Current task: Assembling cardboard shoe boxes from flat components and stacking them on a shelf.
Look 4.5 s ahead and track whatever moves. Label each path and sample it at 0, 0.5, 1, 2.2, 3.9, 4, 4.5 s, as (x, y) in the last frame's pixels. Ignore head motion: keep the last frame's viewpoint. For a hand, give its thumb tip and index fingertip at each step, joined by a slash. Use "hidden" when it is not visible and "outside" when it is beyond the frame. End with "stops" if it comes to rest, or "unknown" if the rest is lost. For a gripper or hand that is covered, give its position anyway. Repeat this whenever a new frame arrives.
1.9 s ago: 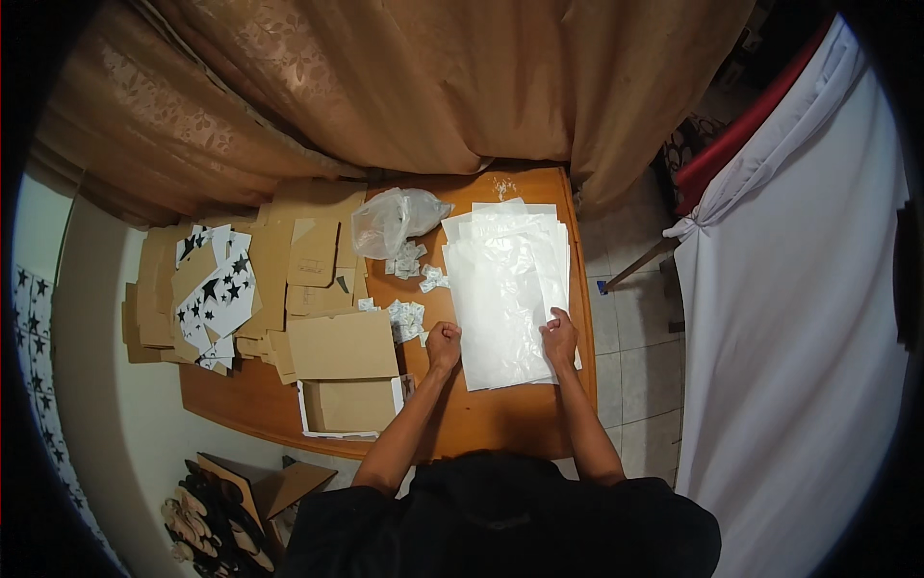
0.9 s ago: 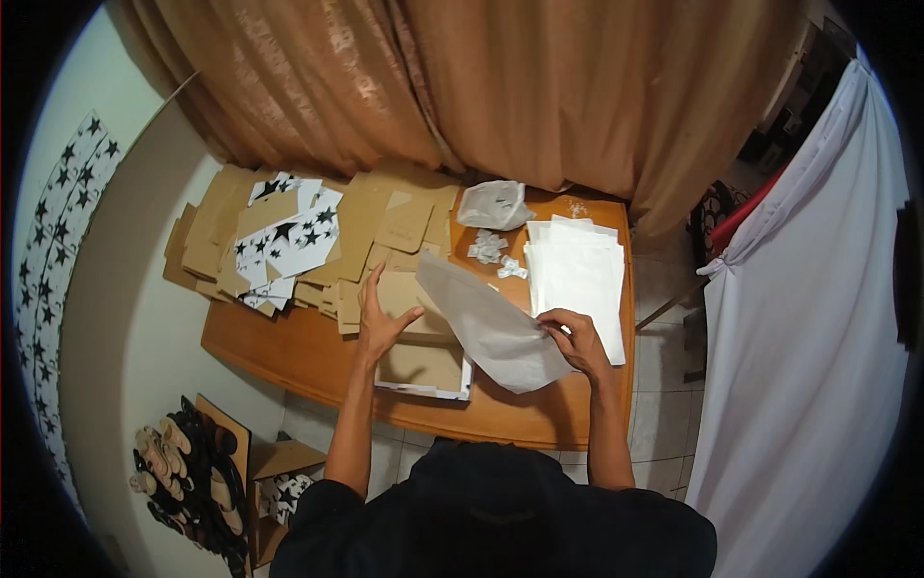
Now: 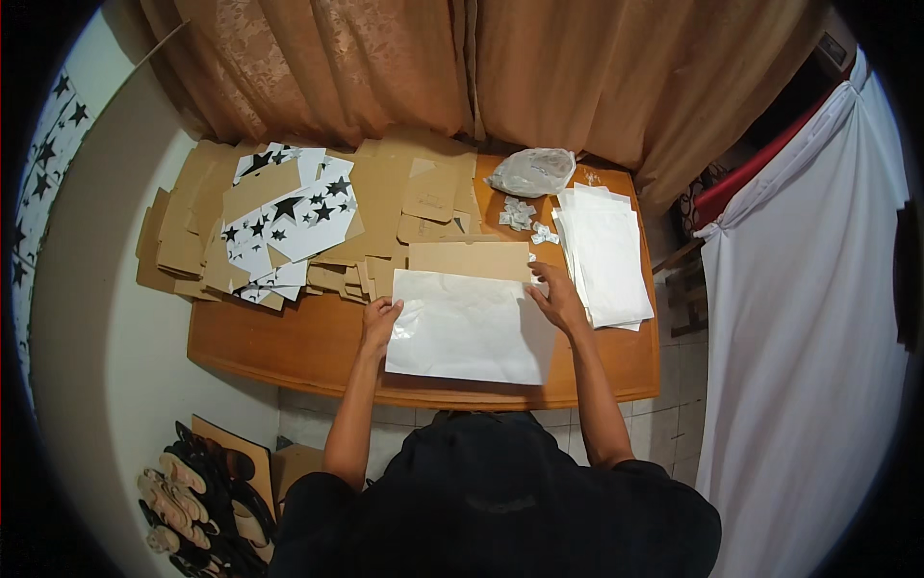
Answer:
white tissue paper sheet: (471, 328) (472, 335) (474, 332) (473, 346) (468, 341) (468, 342) (439, 355)
star-patterned shoe box: (469, 266) (469, 266) (469, 266) (469, 266) (471, 327) (471, 328) (436, 340)
left hand: (401, 303)/(401, 306) (404, 331)/(402, 335) (402, 330)/(397, 329) (449, 360)/(456, 325) (416, 318)/(413, 313) (410, 336)/(403, 329) (386, 361)/(377, 352)
right hand: (530, 290)/(533, 266) (545, 323)/(550, 325) (550, 315)/(561, 305) (495, 339)/(491, 324) (531, 320)/(533, 305) (530, 325)/(541, 317) (499, 328)/(503, 321)

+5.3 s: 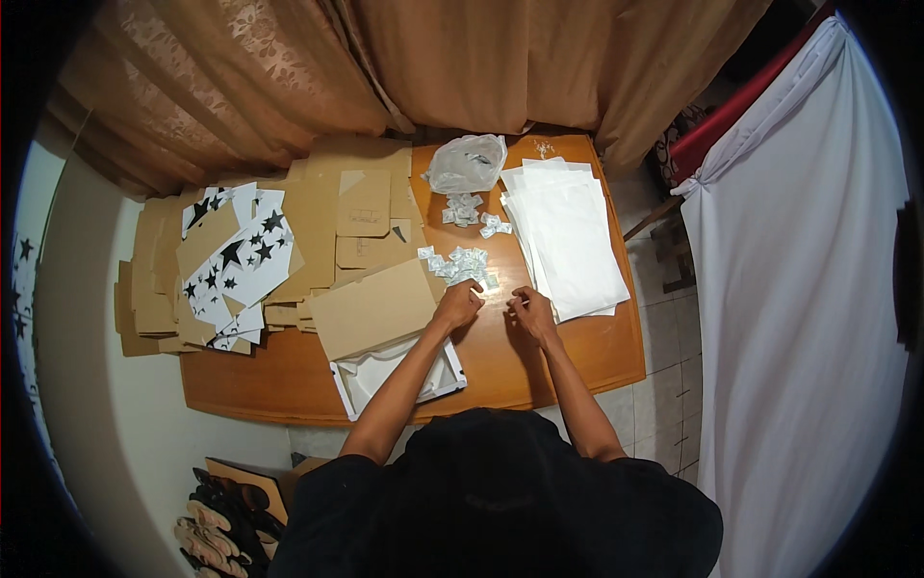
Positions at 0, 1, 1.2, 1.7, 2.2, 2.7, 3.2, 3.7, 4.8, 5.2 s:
small silica gel packet: (492, 282) (491, 296) (496, 303) (446, 325) (425, 345) (405, 363) hidden hidden hidden hidden
left hand: (481, 303)/(479, 294) (490, 302)/(485, 291) (491, 305)/(488, 297) (441, 330)/(436, 327) (376, 362)/(371, 356) (334, 321)/(320, 316) (334, 347)/(313, 326) (367, 390)/(361, 375) (394, 394)/(399, 383) (400, 397)/(402, 387)
right hand: (515, 300)/(514, 295) (496, 298)/(498, 288) (496, 305)/(500, 301) (445, 329)/(451, 325) (409, 353)/(408, 343) (432, 293)/(443, 262) (441, 300)/(443, 282) (418, 369)/(426, 350) (435, 386)/(419, 383) (428, 398)/(415, 389)

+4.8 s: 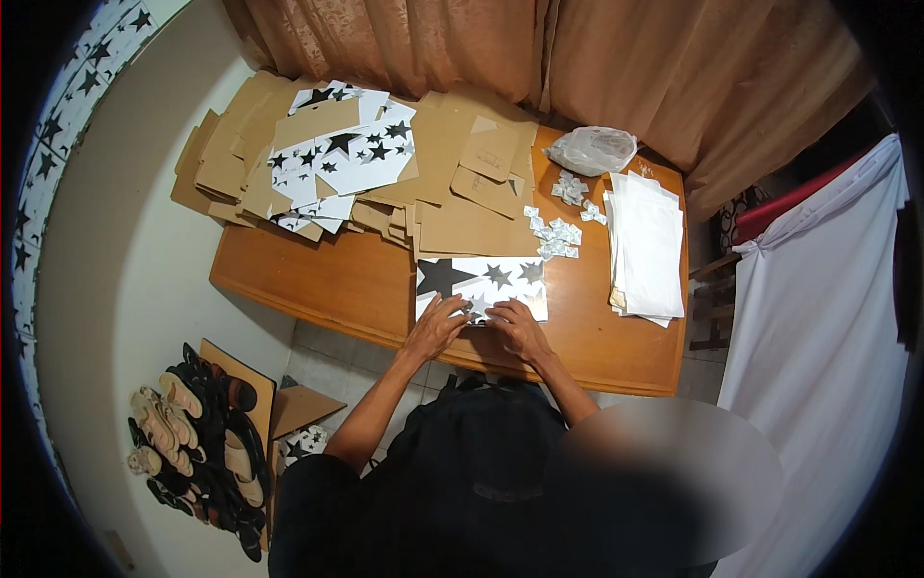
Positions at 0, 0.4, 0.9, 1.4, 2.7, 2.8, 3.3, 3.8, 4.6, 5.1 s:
star-patterned shoe box: (481, 292) (482, 292) (482, 292) (481, 292) (479, 286) (475, 290) (470, 304) (405, 401) hidden hidden
left hand: (459, 328)/(470, 318) (464, 332)/(470, 323) (465, 329)/(469, 321) (466, 329)/(471, 315) (483, 326)/(481, 318) (492, 337)/(487, 331) (527, 346)/(493, 339) (447, 433)/(414, 440) unknown
right hand: (502, 333)/(489, 324) (492, 342)/(486, 327) (494, 340)/(482, 328) (489, 338)/(480, 325) (505, 290)/(506, 281) (522, 265)/(528, 248) (527, 301)/(519, 280) (456, 381)/(430, 346) unknown

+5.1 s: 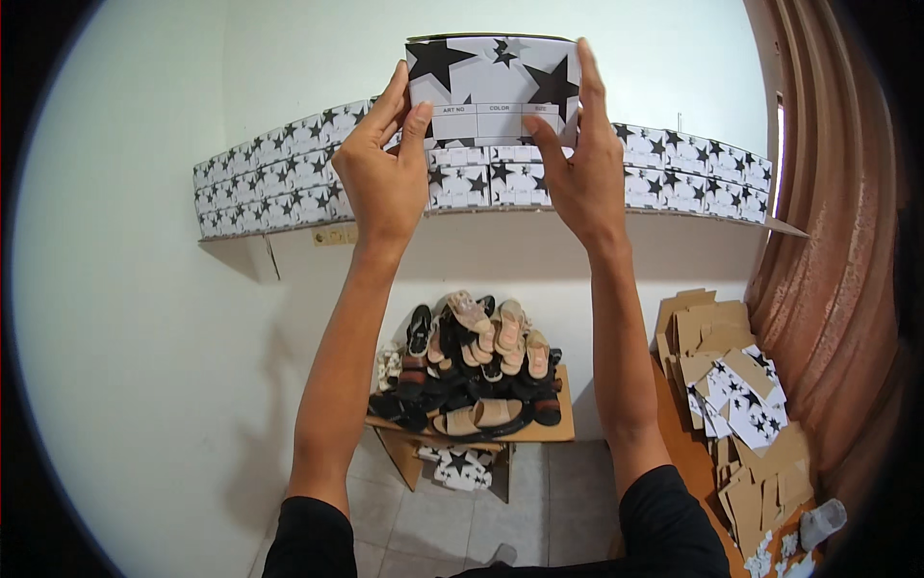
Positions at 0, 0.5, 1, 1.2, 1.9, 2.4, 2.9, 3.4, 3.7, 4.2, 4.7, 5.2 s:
star-patterned shoe box: (492, 91) (478, 86) (465, 93) (463, 97) (462, 98) (462, 98) hidden hidden hidden hidden hidden hidden
star-patterned shoe box: (746, 396) (746, 396) (746, 396) (746, 396) (746, 396) (746, 396) (746, 396) (746, 396) (746, 396) (742, 402) (752, 395) (765, 383)
left hand: (428, 104)/(404, 66) (439, 103)/(438, 78) (432, 104)/(431, 85) (433, 107)/(433, 89) (468, 142)/(448, 114) (481, 253)/(478, 221) (627, 407)/(633, 392) (680, 436)/(682, 424) (698, 428)/(701, 417) (696, 422)/(707, 415) (710, 415)/(718, 410) (744, 370)/(744, 371)
right hand: (528, 123)/(578, 54) (498, 104)/(510, 67) (479, 108)/(486, 79) (477, 109)/(487, 84) (473, 140)/(489, 109) (517, 252)/(547, 216) (661, 449)/(686, 446) (711, 467)/(726, 469) (723, 453)/(733, 457) (722, 448)/(724, 455) (739, 440)/(739, 446) (747, 430)/(755, 448)

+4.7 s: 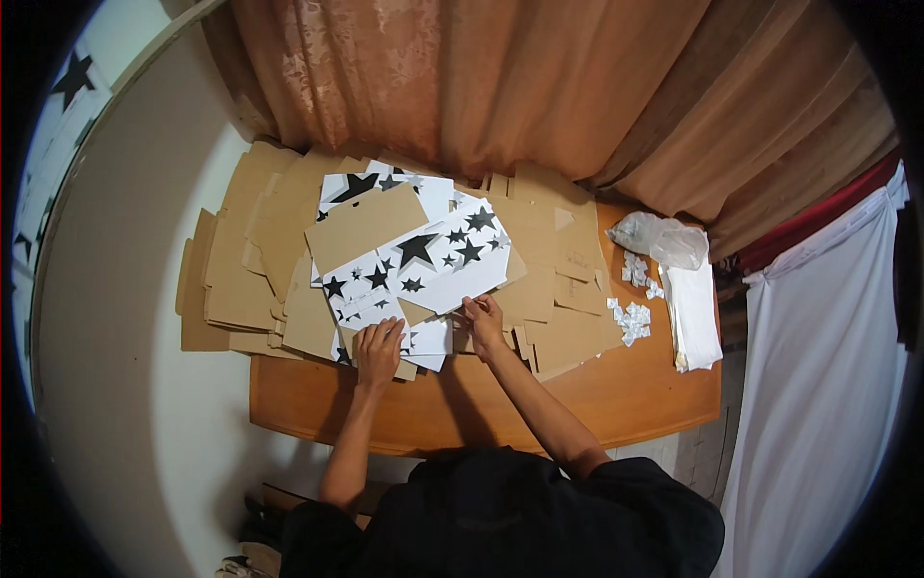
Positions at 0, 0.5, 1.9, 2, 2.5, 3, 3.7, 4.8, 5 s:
star-patterned shoe box: (414, 256) (428, 249) (678, 434) (686, 437) (683, 416) (674, 398) (665, 393) stops
left hand: (401, 338)/(401, 323) (387, 307)/(387, 301) (663, 427)/(638, 387) (674, 430)/(647, 387) (668, 399)/(640, 360) (661, 384)/(630, 353) (661, 392)/(644, 357) (646, 377)/(664, 319) (648, 378)/(666, 326)
right hand: (463, 299)/(470, 299) (468, 300)/(492, 283) (703, 429)/(712, 403) (712, 427)/(720, 401) (706, 401)/(710, 377) (687, 388)/(693, 369) (660, 392)/(673, 361) (650, 400)/(667, 364) (653, 394)/(669, 357)

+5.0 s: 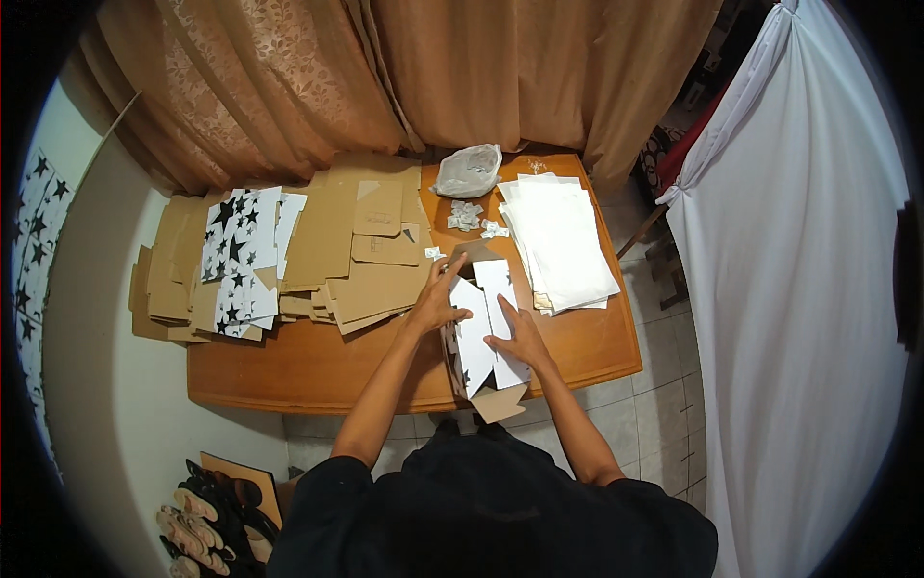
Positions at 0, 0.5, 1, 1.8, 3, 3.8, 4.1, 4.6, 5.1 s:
star-patterned shoe box: (485, 327) (450, 329) (453, 341) stops
left hand: (468, 321)/(463, 256) (408, 349)/(377, 316) (414, 374)/(389, 358) (435, 370)/(425, 339) (438, 369)/(424, 341) (447, 358)/(423, 337) (467, 350)/(456, 320) (471, 338)/(461, 318) (469, 337)/(461, 318)
right hand: (488, 340)/(507, 296) (470, 342)/(430, 303) (476, 342)/(432, 321) (452, 347)/(436, 323) (451, 343)/(438, 323) (507, 359)/(522, 315) (492, 368)/(494, 333) (489, 369)/(488, 343) (487, 373)/(491, 344)

